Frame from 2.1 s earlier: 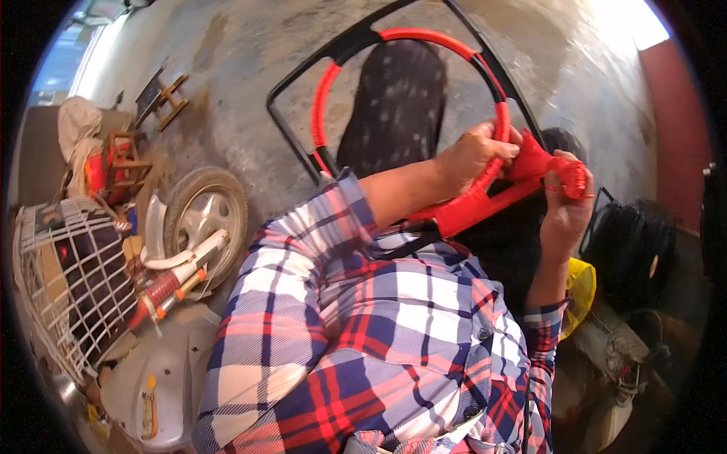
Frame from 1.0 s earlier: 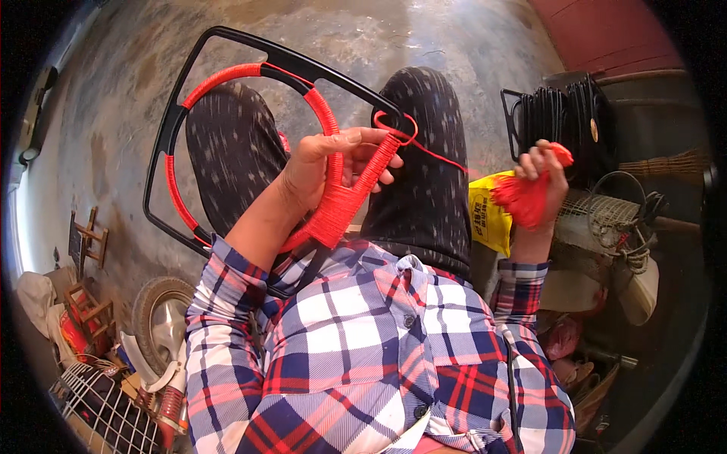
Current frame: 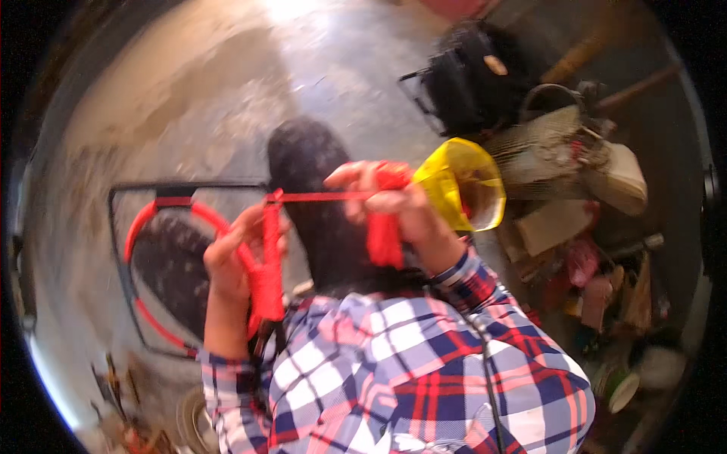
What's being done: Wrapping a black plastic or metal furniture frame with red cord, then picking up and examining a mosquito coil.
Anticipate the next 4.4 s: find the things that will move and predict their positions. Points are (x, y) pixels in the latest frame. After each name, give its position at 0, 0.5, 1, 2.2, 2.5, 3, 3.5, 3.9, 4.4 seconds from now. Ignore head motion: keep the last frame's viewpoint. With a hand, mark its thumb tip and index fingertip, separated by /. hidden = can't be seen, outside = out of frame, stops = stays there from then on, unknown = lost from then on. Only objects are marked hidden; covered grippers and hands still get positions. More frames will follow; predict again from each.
bundle of red cord: (387, 216) (387, 230) (397, 226) (275, 190) (262, 207) (241, 182) (325, 175) (445, 152) (349, 214)
left hand: (235, 229)/(267, 199) (237, 232)/(271, 193) (239, 226)/(271, 205) (226, 223)/(237, 194) (223, 224)/(231, 195) (230, 218)/(261, 194) (233, 217)/(266, 197) (248, 220)/(286, 200) (262, 230)/(283, 199)
right hand: (371, 199)/(374, 199) (382, 205)/(386, 205) (388, 192)/(395, 195) (277, 186)/(264, 169) (273, 202)/(254, 200) (311, 187)/(303, 170) (349, 170)/(344, 155) (461, 110)/(441, 104) (329, 208)/(330, 190)

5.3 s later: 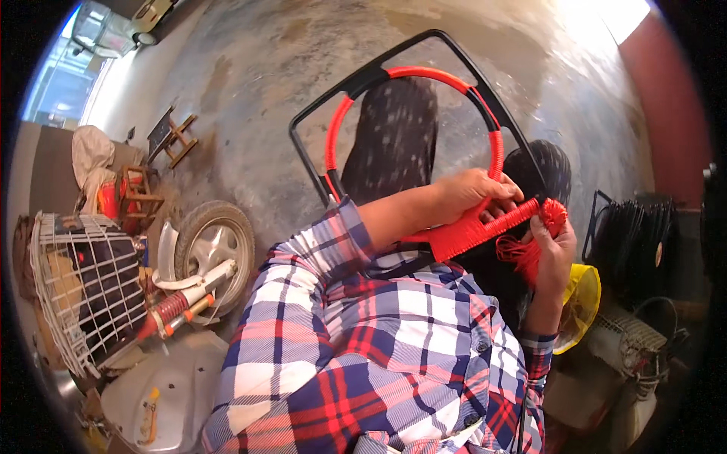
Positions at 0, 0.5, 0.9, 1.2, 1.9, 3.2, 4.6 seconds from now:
black frame with red-wrapped ring: (413, 153) (431, 153) (437, 156) (452, 160) (571, 163) (623, 225) (609, 145)
bundle of red cord: (536, 238) (539, 242) (541, 244) (543, 262) (543, 301) (569, 298) (567, 279)
left hand: (513, 188)/(518, 199) (523, 198)/(521, 205) (527, 204)/(525, 211) (536, 223)/(530, 230) (573, 272)/(559, 263) (581, 282)/(576, 270) (584, 225)/(584, 211)
right hand: (538, 217)/(541, 203) (539, 221)/(543, 210) (542, 222)/(547, 216) (547, 240)/(552, 236) (567, 289)/(571, 278) (591, 301)/(595, 292) (573, 266)/(574, 251)

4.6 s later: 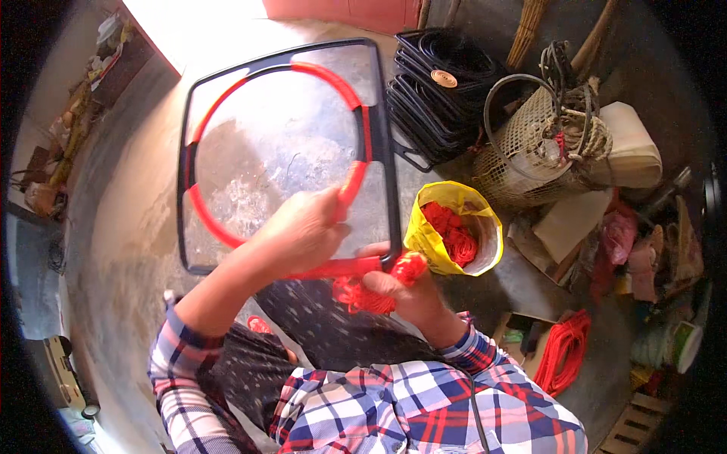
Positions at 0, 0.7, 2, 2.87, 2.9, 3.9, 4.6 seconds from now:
black frame with red-wrapped ring: (278, 161) (259, 282) (272, 287) (267, 291) (267, 291) (238, 323) (257, 312)
bundle of red cord: (377, 284) (388, 276) (371, 256) (451, 211) (455, 209) (311, 300) (361, 307)
left hand: (342, 231)/(333, 219) (339, 306)/(339, 299) (365, 300)/(360, 288) (349, 290)/(352, 294) (349, 290)/(352, 294) (322, 319)/(295, 287) (353, 330)/(352, 310)
right hand: (364, 277)/(359, 257) (368, 263)/(356, 240) (354, 255)/(346, 243) (407, 191)/(399, 173) (412, 188)/(403, 169) (300, 326)/(288, 297) (424, 154)/(418, 152)

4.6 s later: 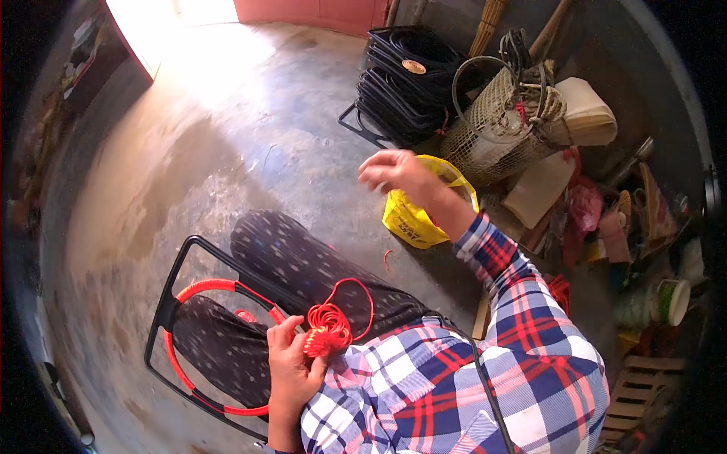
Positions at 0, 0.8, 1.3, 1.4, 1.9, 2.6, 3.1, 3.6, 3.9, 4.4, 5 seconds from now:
black frame with red-wrapped ring: (227, 346) (223, 334) (223, 318) (223, 317) (225, 317) (223, 310) (228, 325) (225, 337) (232, 330) (241, 294) (205, 172)
bundle of red cord: (326, 331) (303, 335) (301, 323) (301, 323) (300, 322) (301, 316) (303, 324) (306, 296) (272, 289) (295, 277) (297, 223)
left hand: (322, 354)/(317, 335) (302, 355)/(295, 335) (300, 337)/(295, 318) (301, 337)/(295, 316) (301, 336)/(295, 315) (294, 327)/(287, 308) (304, 336)/(291, 322) (267, 345)/(272, 331) (273, 352)/(279, 331) (313, 78)/(310, 88) (380, 63)/(378, 73)
right hand: (366, 174)/(362, 173) (419, 90)/(425, 75) (424, 85)/(427, 70) (423, 86)/(427, 70) (423, 82)/(431, 68) (418, 99)/(418, 86) (327, 324)/(314, 294) (302, 283)/(285, 267) (247, 299)/(243, 287) (276, 286)/(257, 272) (301, 234)/(259, 227)

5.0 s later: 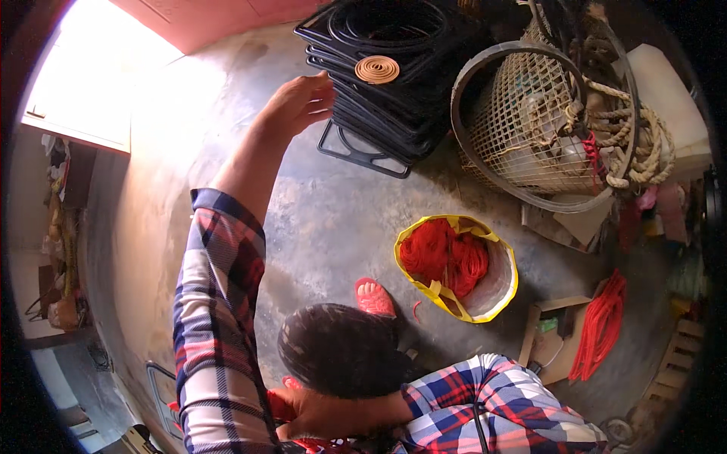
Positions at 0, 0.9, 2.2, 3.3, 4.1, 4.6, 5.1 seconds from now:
black frame with red-wrapped ring: (176, 414) (173, 405) (246, 430) (262, 442) (280, 419) (283, 413) (281, 412)
bundle of red cord: (279, 406) (289, 407) (285, 408) (290, 417) (297, 399) (300, 392) (302, 392)
tan spiral mosquito coil: (376, 69) (377, 69) (277, 75) (121, 447) outside outside outside
left hand: (327, 72)/(333, 86) (369, 66)/(367, 80) (285, 68)/(282, 79) (109, 387)/(116, 389) (181, 452)/(185, 453) outside outside
right hand: (281, 445)/(248, 414) (282, 441)/(256, 424) (273, 430)/(255, 411) (278, 424)/(267, 407) (282, 403)/(277, 386) (284, 396)/(278, 379) (284, 393)/(279, 380)

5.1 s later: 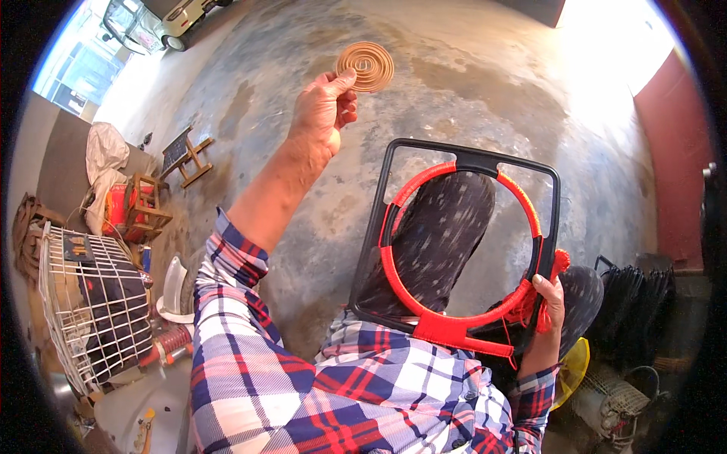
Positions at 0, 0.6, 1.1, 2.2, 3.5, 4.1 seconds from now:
black frame with red-wrapped ring: (460, 242) (463, 241) (475, 232) (487, 219) (492, 219) (495, 220)
bundle of red cord: (538, 295) (540, 291) (547, 286) stops
tan spiral mosquito coil: (365, 67) (314, 74) (234, 167) (176, 259) (178, 247) (179, 241)
left hand: (352, 72)/(346, 80) (303, 81)/(299, 90) (227, 177)/(227, 187) (177, 261)/(182, 268) (181, 256)/(184, 257) (182, 252)/(185, 253)
right hand: (536, 276)/(536, 265) (537, 272)/(538, 262) (547, 264)/(543, 259) (554, 257)/(547, 253) (557, 261)/(548, 258) (557, 264)/(548, 260)

